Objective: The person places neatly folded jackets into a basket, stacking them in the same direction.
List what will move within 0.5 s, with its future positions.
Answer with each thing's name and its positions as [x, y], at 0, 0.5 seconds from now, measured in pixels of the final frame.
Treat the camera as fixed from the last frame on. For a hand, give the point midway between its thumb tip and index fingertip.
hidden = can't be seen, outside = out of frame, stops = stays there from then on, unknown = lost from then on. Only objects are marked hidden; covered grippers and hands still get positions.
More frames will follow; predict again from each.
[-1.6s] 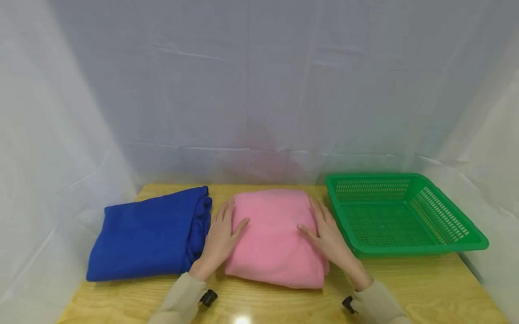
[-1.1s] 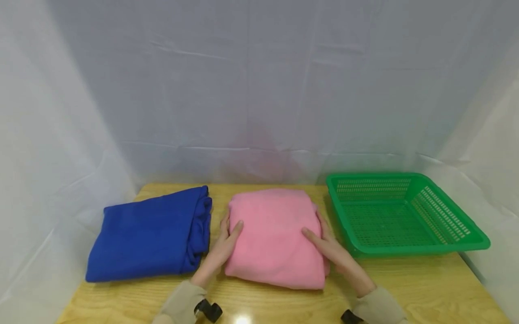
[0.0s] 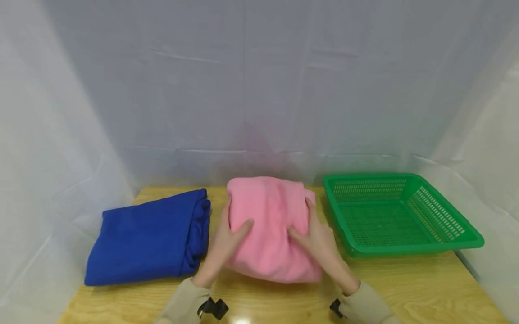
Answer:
folded pink jacket: [272, 229] [281, 218]
left hand: [234, 206] [241, 193]
right hand: [290, 211] [301, 199]

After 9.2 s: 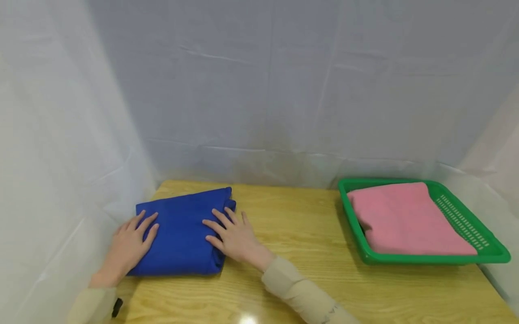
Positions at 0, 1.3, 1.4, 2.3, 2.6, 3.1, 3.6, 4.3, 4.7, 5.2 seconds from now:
folded blue jacket: [181, 233] [200, 234] [201, 235] [213, 236] [216, 236] [224, 236] [234, 238] [244, 238] [251, 239] [261, 240]
left hand: [155, 218] [174, 218] [176, 218] [187, 219] [190, 219] [197, 219] [207, 218] [217, 218] [224, 219] [234, 219]

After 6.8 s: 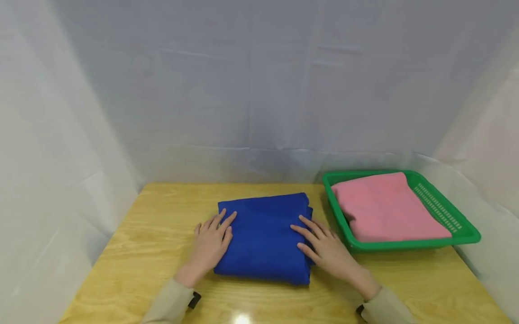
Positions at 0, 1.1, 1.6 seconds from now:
right hand: [286, 233] [286, 220] [289, 213]

